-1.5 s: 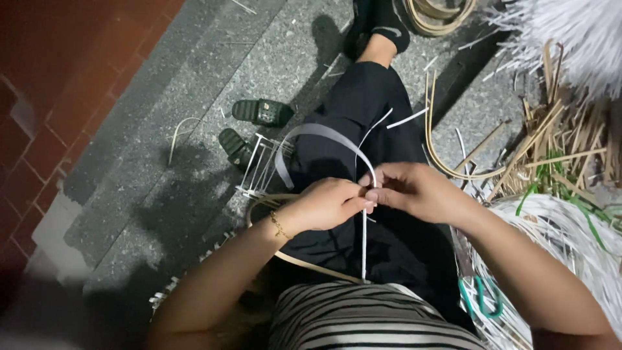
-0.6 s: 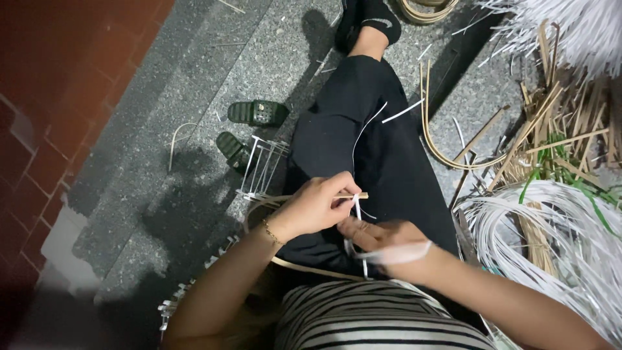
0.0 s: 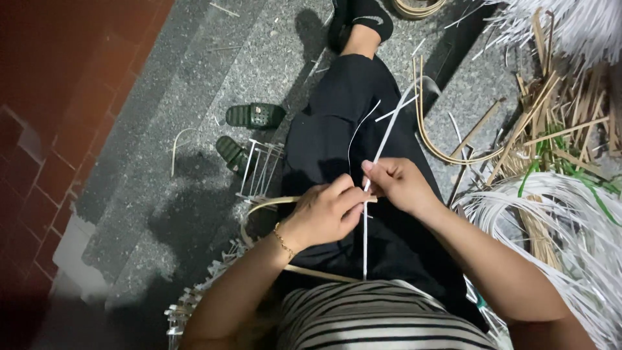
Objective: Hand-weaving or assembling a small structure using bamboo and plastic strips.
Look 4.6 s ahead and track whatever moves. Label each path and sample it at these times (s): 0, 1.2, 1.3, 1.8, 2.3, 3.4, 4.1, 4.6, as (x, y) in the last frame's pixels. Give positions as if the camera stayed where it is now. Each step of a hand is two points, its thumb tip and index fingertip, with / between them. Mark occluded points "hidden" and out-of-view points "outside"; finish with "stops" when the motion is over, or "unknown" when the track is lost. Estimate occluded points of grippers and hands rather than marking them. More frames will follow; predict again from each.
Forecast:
U-shaped bamboo frame with white crossbar: (245, 226) (245, 226) (245, 227) (245, 224) (237, 236) (254, 222) (251, 225) (247, 228)
white plastic binding strip: (386, 141) (385, 225) (359, 169) (371, 208) (379, 169) (367, 197) (369, 189) (370, 188)
left hand: (360, 207)/(366, 200) (372, 206)/(360, 205) (372, 209)/(363, 204) (372, 209)/(370, 200) (356, 201)/(353, 198) (350, 194)/(351, 192) (357, 200)/(355, 195) (362, 202)/(353, 197)
right hand: (369, 166)/(368, 188) (375, 192)/(373, 220) (366, 194)/(364, 204) (396, 246)/(390, 236) (431, 141)/(414, 131) (365, 218)/(363, 194) (359, 208)/(354, 180) (363, 191)/(363, 191)

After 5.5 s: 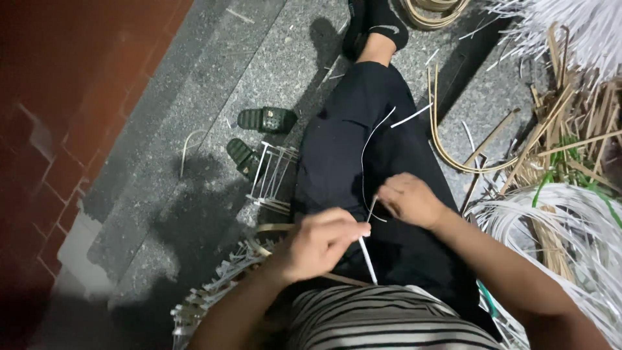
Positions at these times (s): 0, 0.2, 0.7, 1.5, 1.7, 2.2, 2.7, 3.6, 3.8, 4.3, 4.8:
U-shaped bamboo frame with white crossbar: (253, 237) (252, 237) (312, 258) (320, 112) (329, 117) (343, 123) (388, 222) (282, 180) (278, 198) hidden hidden
white plastic binding strip: (370, 212) (356, 221) (380, 216) (445, 191) (446, 208) (459, 222) hidden hidden hidden hidden hidden
teal-handled scissors: (484, 292) (484, 292) (484, 292) (516, 299) (524, 330) (484, 307) (475, 276) (488, 272) stops
U-shaped bamboo strip: (449, 163) (449, 163) (449, 163) (449, 163) (449, 163) (449, 163) (449, 163) (442, 161) (438, 162) (336, 220) (375, 251)
left hand: (354, 234)/(367, 228) (349, 224)/(360, 204) (338, 220)/(340, 216) (423, 235)/(424, 222) (431, 243)/(426, 235) (440, 255)/(436, 245) (356, 120)/(363, 110) (199, 183)/(178, 178) (244, 205)/(227, 210) (303, 151)/(308, 147) (309, 141)/(312, 124)
right hand: (379, 201)/(384, 197) (363, 199)/(358, 175) (414, 225)/(406, 213) (505, 314)/(522, 293) (502, 319)/(517, 287) (470, 331)/(471, 293) (483, 282)/(497, 263) (446, 178)/(448, 171) (449, 173)/(449, 171) (359, 254)/(351, 244) (558, 152)/(561, 147)

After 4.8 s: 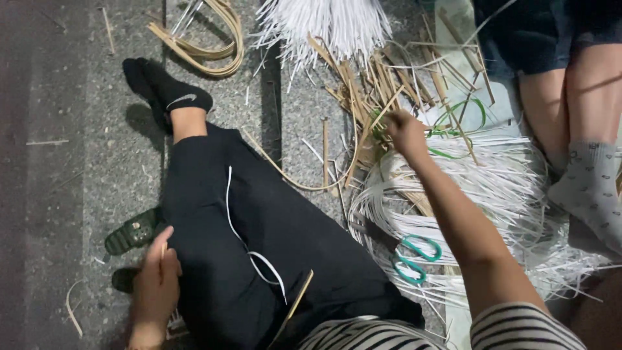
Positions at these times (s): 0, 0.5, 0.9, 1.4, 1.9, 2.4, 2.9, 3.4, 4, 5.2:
U-shaped bamboo strip: (294, 306) (303, 307) (300, 307) (289, 314) outside outside outside (160, 333) (163, 333) outside
short bamboo stick: hidden hidden (425, 54) (420, 69) (336, 245) (295, 255) (275, 270) (279, 273) (279, 278) (272, 282)
long white plastic strip: hidden hidden hidden hidden hidden hidden hidden hidden (389, 187) (324, 177)
left hand: (169, 250)/(166, 228) (193, 252)/(194, 233) (173, 271)/(171, 253) (165, 266)/(167, 247) (215, 251)/(217, 231) (227, 260)/(230, 244) (258, 256)/(260, 247) (265, 254)/(265, 245) (263, 252)/(259, 244) (257, 250)/(254, 247)
right hand: (387, 121)/(387, 116) (416, 76)/(414, 75) (419, 75)/(416, 71) (416, 73)/(418, 73) (350, 214)/(347, 214) (293, 260)/(295, 267) (281, 271)/(285, 278) (274, 273)/(273, 275) (394, 197)/(392, 190) (414, 136)/(411, 140)

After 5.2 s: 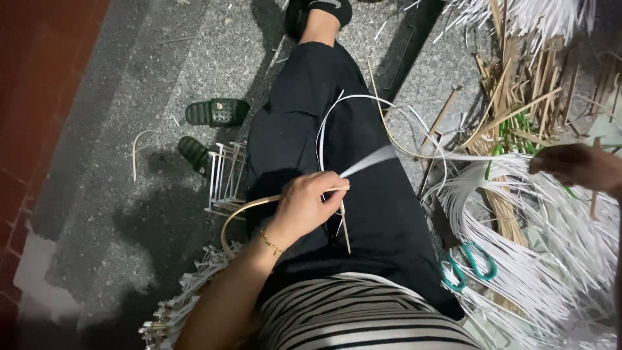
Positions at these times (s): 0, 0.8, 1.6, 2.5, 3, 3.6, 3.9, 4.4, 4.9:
short bamboo stick: (345, 226) (348, 223) (351, 225) (357, 231) (359, 231) (353, 227) (352, 220) (359, 228) (354, 225)
long white plastic strip: (428, 156) (442, 226) (354, 78) (357, 96) (396, 123) (298, 95) (346, 93) (361, 61) (373, 126)
left hand: (344, 190)/(344, 185) (345, 188)/(355, 178) (355, 191)/(355, 178) (364, 200)/(367, 191) (365, 198)/(362, 189) (351, 198)/(353, 187) (348, 186)/(349, 183) (356, 205)/(357, 198) (349, 193)/(351, 189)
right hand: (538, 164)/(529, 166) (368, 205)/(368, 200) (359, 165)/(357, 167) (370, 213)/(375, 212) (375, 204)/(365, 177) (347, 187)/(356, 187) (357, 213)/(356, 204) (353, 179)/(358, 180) (358, 224)/(361, 216)

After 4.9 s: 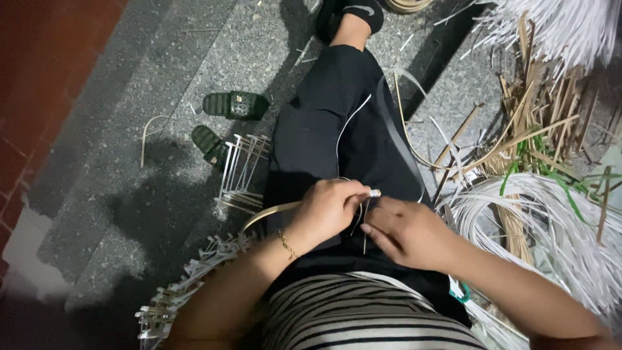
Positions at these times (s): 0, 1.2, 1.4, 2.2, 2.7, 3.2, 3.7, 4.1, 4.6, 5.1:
U-shaped bamboo strip: (249, 224) (264, 257) (242, 215) (245, 220) (249, 217) (253, 214) (245, 216) (242, 226) (240, 225) (245, 227)
short bamboo stick: (365, 227) (357, 218) (356, 214) (363, 224) (363, 241) (354, 199) (361, 223) (360, 230) (356, 226) (363, 229)
long white plastic strip: (394, 131) (421, 192) (445, 181) (420, 141) (448, 155) (404, 140) (368, 125) (383, 97) (378, 78) (390, 72)
left hand: (363, 195)/(366, 192) (347, 181)/(349, 179) (352, 179)/(348, 178) (358, 192)/(353, 187) (350, 179)/(352, 172) (347, 184)/(348, 178) (357, 190)/(351, 183) (355, 200)/(351, 191) (350, 194)/(346, 192) (353, 198)/(354, 193)
right hand: (371, 227)/(373, 219) (502, 202)/(501, 197) unknown

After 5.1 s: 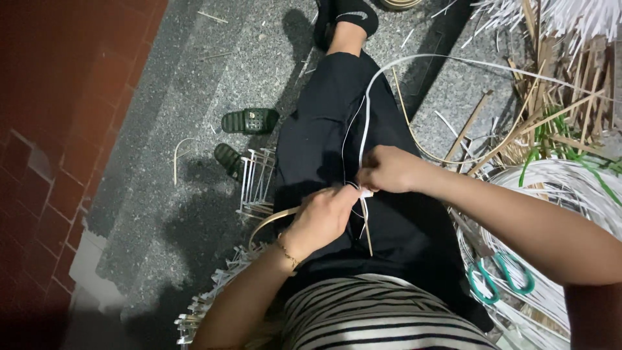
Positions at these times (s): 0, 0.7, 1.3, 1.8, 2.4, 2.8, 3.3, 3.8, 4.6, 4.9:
U-shaped bamboo strip: (254, 233) (252, 227) (263, 220) (269, 257) (265, 268) (272, 275) (269, 268) (292, 263) (269, 273) (273, 275)
short bamboo stick: (367, 228) (360, 209) (372, 223) (347, 188) (337, 183) (339, 185) (363, 175) (377, 247) (369, 226) (376, 218)
long white plastic strip: (379, 73) (439, 240) (435, 199) (413, 159) (426, 144) (435, 165) (424, 171) (410, 215) (360, 178) (422, 215)
left hand: (355, 199)/(356, 194) (352, 192)/(354, 185) (360, 193)/(361, 187) (313, 151)/(315, 151) (317, 176)/(324, 172) (324, 184)/(331, 179) (316, 178)/(306, 174) (325, 225)/(323, 213) (318, 216)/(315, 208) (320, 203)/(317, 200)
right hand: (360, 180)/(364, 178) (363, 243)/(367, 233) (378, 149)/(374, 159) (504, 200)/(504, 184) (364, 205)/(352, 182) (347, 208)/(350, 209) (329, 214)/(327, 206) (332, 205)/(330, 213) (356, 185)/(352, 194) (333, 249)/(332, 255)

